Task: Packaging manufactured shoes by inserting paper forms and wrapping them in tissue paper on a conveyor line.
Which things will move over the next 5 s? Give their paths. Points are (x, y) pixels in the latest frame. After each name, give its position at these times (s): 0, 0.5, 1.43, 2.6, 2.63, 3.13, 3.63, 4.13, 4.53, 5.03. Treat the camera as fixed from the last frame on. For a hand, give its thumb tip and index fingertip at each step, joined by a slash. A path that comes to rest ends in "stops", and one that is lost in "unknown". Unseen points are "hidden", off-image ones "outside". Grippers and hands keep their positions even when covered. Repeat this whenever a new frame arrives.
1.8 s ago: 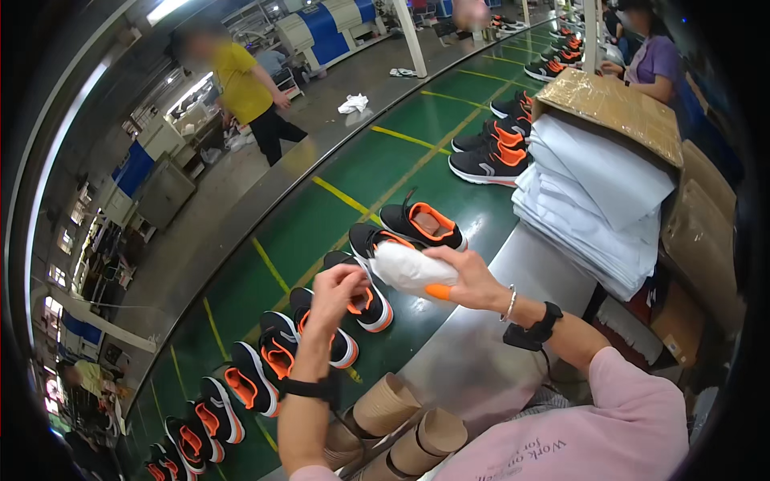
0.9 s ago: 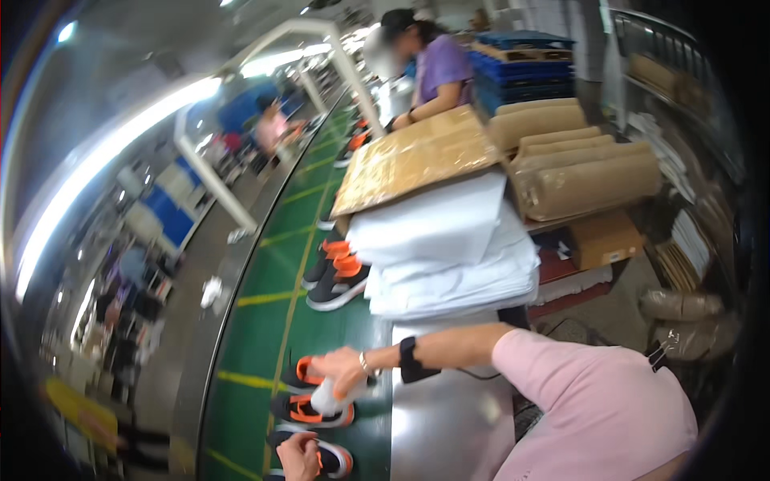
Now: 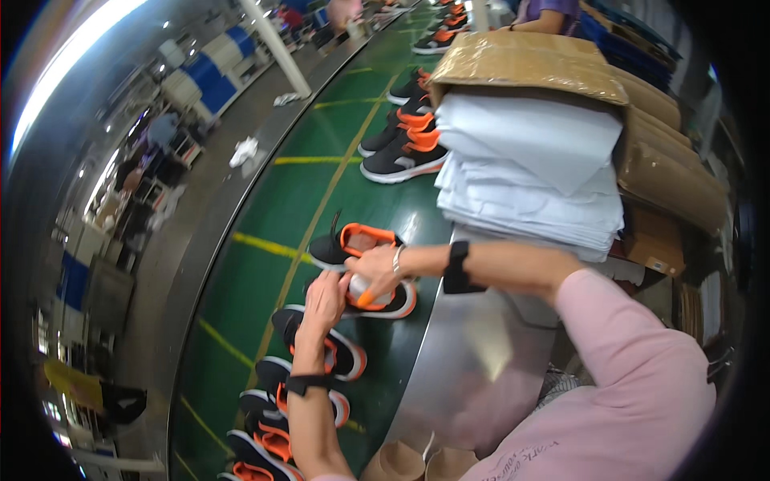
taped cardboard box of tissue paper: (529, 72) (529, 72) (529, 72) (529, 72) (529, 72) (529, 72) (529, 72) (536, 100) (506, 114) (489, 114)
red table loaded with paper forms: (656, 234) (656, 234) (656, 234) (634, 212) (634, 211) (631, 213) (634, 225) (656, 229) stops
left hand: (347, 277)/(342, 282) (348, 276)/(340, 279) (602, 286)/(603, 280) (568, 195)/(571, 193) (570, 198)/(572, 196) (568, 196)/(568, 197) (596, 229)/(593, 228) (396, 121)/(378, 108) (380, 131)/(379, 127) (392, 114)/(388, 108)
right hand: (364, 302)/(359, 269) (387, 319)/(363, 303) (627, 230)/(636, 232) (639, 218)/(629, 212) (641, 222)/(631, 216) (637, 220)/(627, 213) (638, 236)/(632, 234) (598, 186)/(625, 157) (596, 189)/(613, 154) (591, 177)/(602, 149)

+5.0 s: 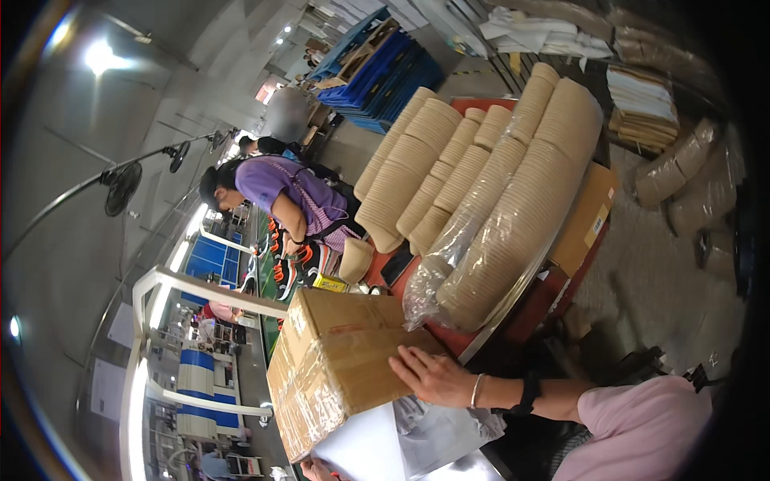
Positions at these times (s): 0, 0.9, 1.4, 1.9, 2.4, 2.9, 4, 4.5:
taped cardboard box of tissue paper: (343, 367) (329, 358) stops
white tissue paper sheet: hidden hidden hidden (367, 442) (386, 426) (376, 433) outside outside
left hand: (302, 443)/(297, 441) outside unknown
right hand: (416, 380)/(397, 355) outside outside outside (358, 452)/(340, 440) (354, 442)/(349, 446) outside outside

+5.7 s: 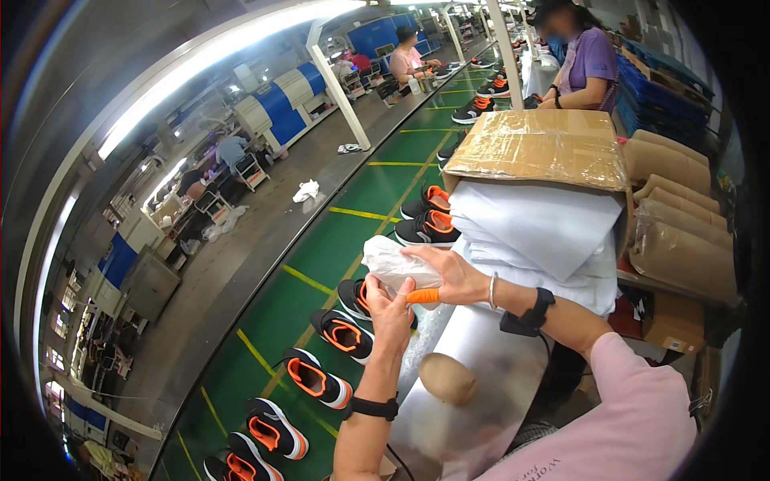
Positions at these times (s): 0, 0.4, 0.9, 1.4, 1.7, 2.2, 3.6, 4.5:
white tissue paper sheet: (395, 265) (435, 234) (441, 265) (422, 287) hidden hidden hidden hidden
white tissue paper sheet: (541, 226) (541, 226) (541, 226) (541, 226) (541, 226) (541, 226) (423, 289) (405, 323)
left hand: (421, 278)/(402, 260) (406, 257)/(400, 253) (409, 286)/(400, 277) (397, 276)/(393, 275) (408, 299)/(399, 294) (320, 417)/(313, 406) (471, 309)/(454, 281) (377, 307)/(386, 302)
right hand: (418, 288)/(411, 242) (459, 252)/(448, 232) (464, 263)/(451, 253) (421, 291)/(419, 262) (425, 283)/(417, 269) (400, 376)/(393, 351) (444, 299)/(412, 246) (420, 329)/(423, 301)

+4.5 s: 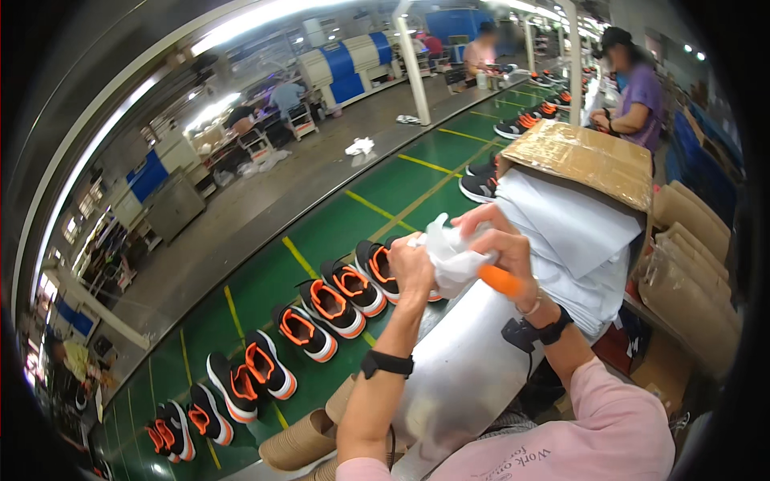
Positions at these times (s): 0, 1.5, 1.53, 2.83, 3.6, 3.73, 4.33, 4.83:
white tissue paper sheet: (451, 256) hidden hidden (398, 256) hidden hidden hidden hidden
brown paper shoe form: hidden hidden hidden (393, 389) (478, 321) (481, 305) hidden hidden
white tissue paper sheet: (577, 222) (577, 222) (577, 222) (577, 222) (569, 217) (570, 218) (525, 208) (518, 211)
left hand: (423, 245)/(430, 244) (363, 268)/(358, 273) (360, 266)/(356, 271) (398, 399)/(382, 362) (471, 327)/(471, 316) (478, 312)/(479, 295) (504, 345)/(518, 323) (480, 219)/(490, 216)
right hand: (474, 249)/(480, 227) (372, 288)/(366, 276) (368, 288)/(361, 275) (392, 394)/(395, 394) (542, 193)/(545, 191) (544, 189)/(539, 189) (481, 206)/(488, 159) (517, 218)/(529, 204)

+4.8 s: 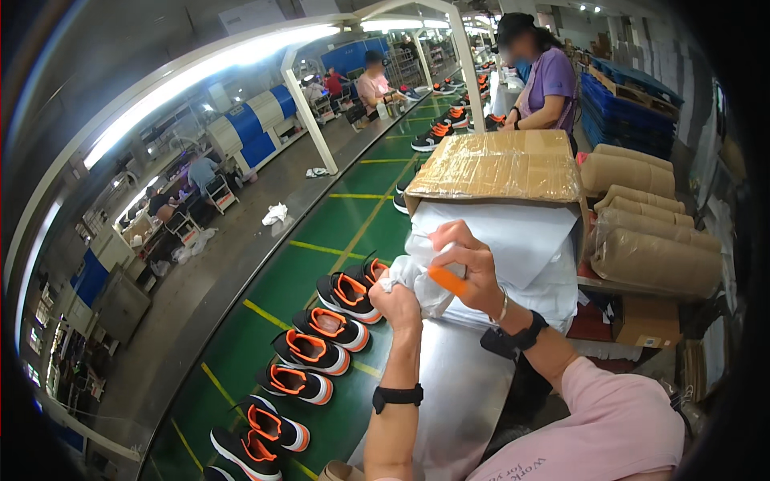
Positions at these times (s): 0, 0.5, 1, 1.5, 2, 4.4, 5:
white tissue paper sheet: (421, 274) (392, 280) (364, 274) (368, 281) hidden hidden hidden
white tissue paper sheet: (511, 238) (511, 238) (511, 238) (511, 238) (511, 238) (418, 253) (375, 288)
left hand: (396, 275)/(405, 268) (393, 286)/(383, 274) (346, 274)/(341, 271) (366, 273)/(358, 273) (371, 281)/(367, 278) (417, 271)/(429, 254) (375, 291)/(363, 283)
right hand: (429, 273)/(438, 254) (393, 296)/(395, 256) (401, 279)/(394, 252) (384, 292)/(379, 272) (394, 315)/(383, 301) (415, 267)/(442, 197) (366, 287)/(371, 248)

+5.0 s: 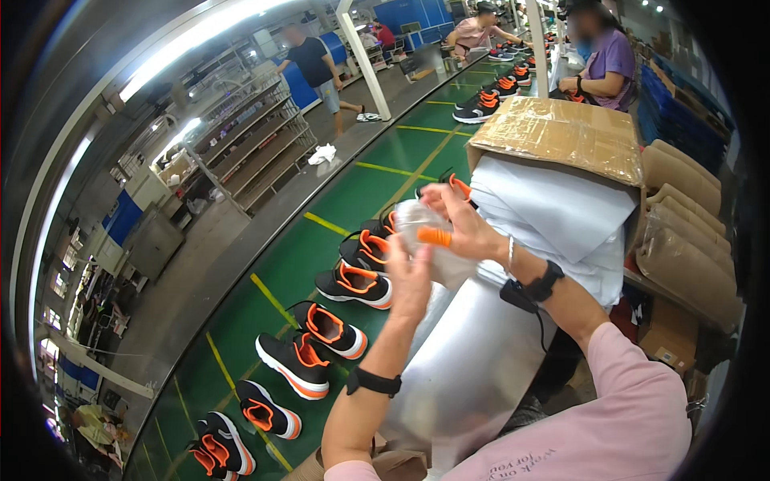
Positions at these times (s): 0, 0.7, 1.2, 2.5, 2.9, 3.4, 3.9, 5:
white tissue paper sheet: (427, 240) (400, 250) hidden hidden hidden hidden hidden hidden
brown paper shoe form: hidden hidden hidden (340, 456) (340, 449) (442, 351) (470, 337) (419, 327)
white tissue paper sheet: (565, 210) (565, 210) (565, 210) (565, 210) (565, 210) (540, 219) (541, 219) (451, 352)
left hand: (427, 244)/(414, 234) (382, 251)/(375, 254) (376, 255)/(372, 257) (348, 466)/(327, 443) (343, 462)/(327, 436) (442, 355)/(429, 345) (463, 348)/(464, 332) (414, 327)/(417, 326)
right hand: (420, 238)/(428, 196) (403, 247)/(395, 225) (399, 281)/(389, 260) (354, 427)/(362, 428) (346, 444)/(352, 442) (539, 208)/(545, 180) (531, 202)/(521, 194) (420, 330)/(422, 291)

